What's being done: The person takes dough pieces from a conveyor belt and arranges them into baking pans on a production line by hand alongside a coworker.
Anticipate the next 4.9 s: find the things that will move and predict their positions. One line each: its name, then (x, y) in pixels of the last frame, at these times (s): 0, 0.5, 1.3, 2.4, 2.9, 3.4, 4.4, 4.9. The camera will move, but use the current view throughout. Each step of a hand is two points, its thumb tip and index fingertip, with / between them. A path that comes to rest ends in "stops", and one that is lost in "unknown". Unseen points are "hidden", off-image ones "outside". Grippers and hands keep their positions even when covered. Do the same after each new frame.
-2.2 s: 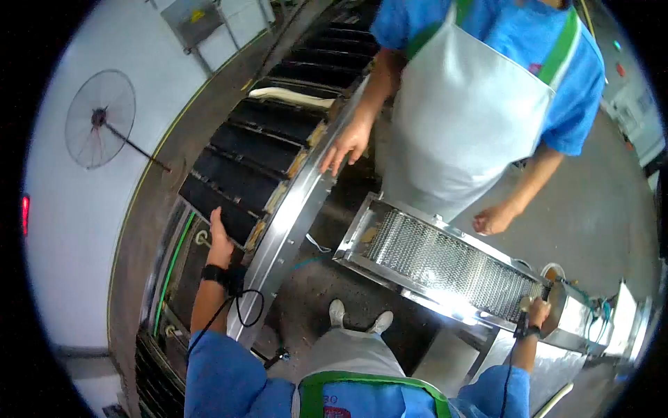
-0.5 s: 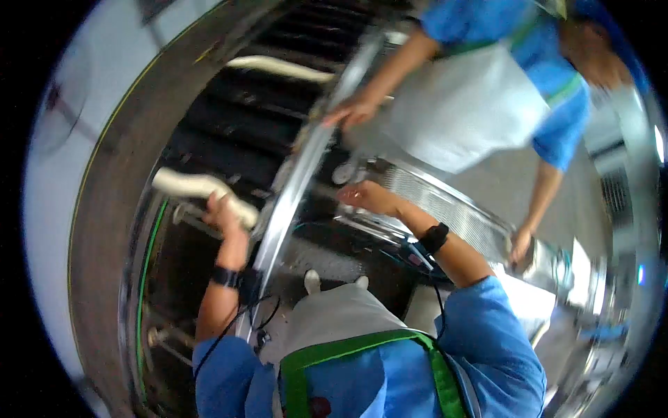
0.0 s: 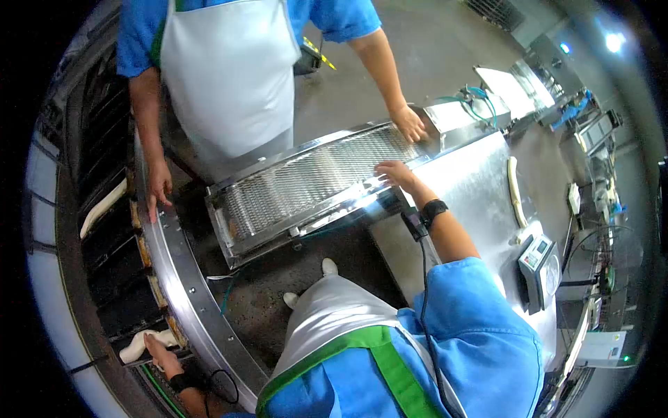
pale dough log: hidden hidden hidden (411, 136) (399, 142) (374, 125) (145, 348) (147, 341)
left hand: (149, 336)/(146, 334) (150, 340)/(147, 343) (147, 342)/(143, 345) (152, 347)/(149, 348) (157, 357)/(156, 362) (168, 366)/(165, 373) stops
right hand: (378, 169)/(374, 170) (425, 180)/(420, 177) (417, 159)/(417, 159) (409, 148)/(410, 153) (402, 141)/(403, 139) (400, 124)/(390, 122) (158, 340)/(157, 335) (169, 342)/(146, 334)

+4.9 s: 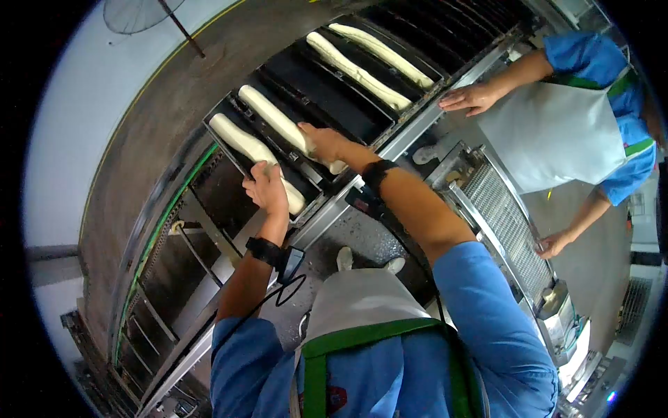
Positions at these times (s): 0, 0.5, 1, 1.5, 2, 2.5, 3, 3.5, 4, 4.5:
pale dough log: hidden hidden (568, 202) (568, 202) (568, 202) (360, 87) (408, 65) (477, 80) stops
black five-slot baking pan: (322, 102) (322, 102) (322, 102) (322, 102) (322, 102) (322, 102) (327, 101) (365, 109) (165, 236) (165, 236)
black five-slot baking pan: hidden hidden hidden hidden (452, 51) (452, 51) (452, 51) (452, 51) (432, 60) (409, 73)
left hand: (277, 167)/(263, 163) (274, 165)/(264, 165) (275, 163)/(265, 162) (268, 167)/(257, 165) (322, 136)/(325, 121) (351, 126)/(359, 120) (358, 120)/(373, 114) (416, 76)/(414, 76) (481, 84)/(478, 71) (479, 76)/(473, 73)
right hand: (313, 160)/(304, 127) (337, 183)/(335, 175) (492, 233)/(493, 225) (503, 243)/(499, 239) (497, 236)/(494, 233) (519, 218)/(514, 217) (519, 186)/(514, 186) (543, 178)/(539, 176) (559, 215)/(555, 214) (561, 218)/(557, 219)

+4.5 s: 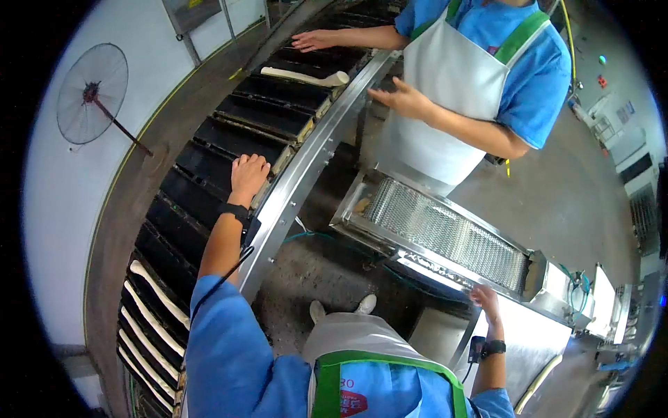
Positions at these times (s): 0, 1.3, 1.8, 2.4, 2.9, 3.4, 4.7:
pale dough log: hidden (506, 256) (497, 250) (321, 120) (207, 174) (202, 173) (187, 169)
black five-slot baking pan: (193, 214) (151, 276) (151, 276) (151, 276) (151, 276) (151, 276) hidden
left hand: (268, 164)/(262, 164) (249, 173)/(240, 156) (210, 179)/(201, 184) (190, 182)/(198, 186) (185, 182)/(195, 180) (186, 177)/(201, 179) (203, 162)/(204, 168)
right hand: (479, 288)/(475, 288) (515, 271)/(520, 260) (510, 262)/(513, 254) (314, 113)/(321, 109) (209, 173)/(209, 166) (210, 193)/(214, 185) (488, 275)/(487, 278)

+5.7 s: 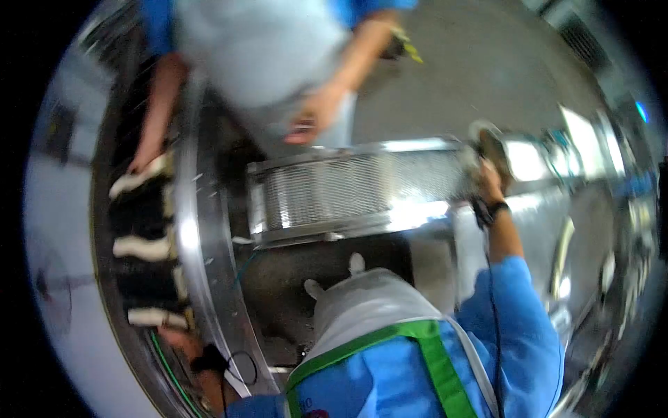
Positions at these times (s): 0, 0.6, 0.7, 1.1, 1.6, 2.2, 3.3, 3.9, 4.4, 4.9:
pale dough log: hidden (487, 182) (498, 182) (267, 183) (123, 331) (125, 318) (136, 323) stops
black five-slot baking pan: (144, 248) (144, 248) (144, 248) (144, 248) (144, 248) (144, 248) (144, 248) (144, 248) (144, 248) (133, 301)
left hand: (161, 322)/(163, 316) (161, 330)/(165, 323) (162, 329)/(164, 323) (161, 334)/(163, 326) (156, 344)/(160, 337) (156, 337)/(159, 331) (151, 343)/(159, 336) (153, 356)/(156, 347) (157, 360)/(159, 351) (159, 326)/(155, 323)
right hand: (472, 168)/(479, 162) (492, 180)/(487, 177) (511, 180)/(501, 178) (363, 228)/(337, 174) (153, 295)/(143, 288) (168, 291)/(161, 284) (440, 199)/(439, 197) (468, 201)/(467, 197) (479, 180)/(478, 179) (466, 172)/(469, 175)

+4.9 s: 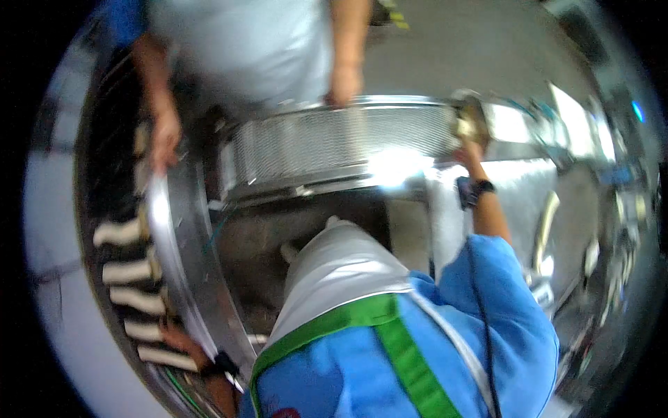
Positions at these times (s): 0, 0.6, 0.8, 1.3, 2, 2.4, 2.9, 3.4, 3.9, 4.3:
pale dough log: (462, 127) (449, 127) (430, 123) (413, 117) (394, 110) (311, 85) (121, 120) (142, 146) (147, 162) (147, 162)
black five-slot baking pan: (139, 299) (143, 304) (141, 302) (142, 301) (164, 337) (174, 343) (174, 343) (174, 343) hidden hidden
black five-slot baking pan: hidden (96, 203) (96, 203) (96, 203) (96, 203) (115, 230) (127, 237) (156, 343) stops
left hand: (167, 318)/(162, 315) (189, 305)/(171, 304) (171, 297)/(162, 296) (147, 246)/(148, 243) (151, 265)/(138, 266) (158, 217)/(149, 210) (155, 210)/(148, 201) (147, 142)/(151, 146) (151, 154)/(156, 154) (157, 161)/(153, 159)
right hand: (457, 144)/(459, 148) (442, 120)/(445, 121) (429, 123)/(432, 117) (416, 135)/(414, 120) (408, 115)/(409, 107) (320, 86)/(320, 77) (116, 130)/(124, 114) (199, 97)/(201, 91) (330, 101)/(338, 100) (404, 122)/(408, 127)

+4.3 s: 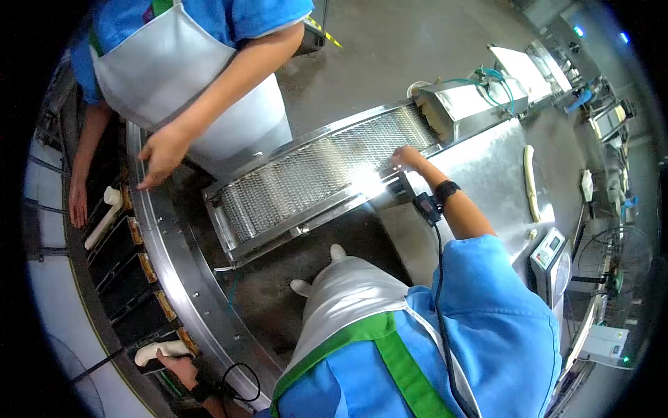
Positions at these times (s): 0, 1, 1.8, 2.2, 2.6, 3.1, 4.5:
pale dough log: hidden (420, 126) (409, 132) (179, 199) (133, 320) stops
left hand: (168, 349)/(162, 346) (175, 354)/(168, 362) (164, 354)/(169, 366) (165, 356)/(168, 371) (165, 357)/(167, 373) (165, 356)/(165, 367) (154, 353)/(159, 343)
right hand: (389, 161)/(394, 162) (422, 128)/(424, 132) (416, 144)/(417, 131) (201, 208)/(208, 180) (127, 325)/(126, 316) (179, 264)/(180, 261) (394, 122)/(396, 117)

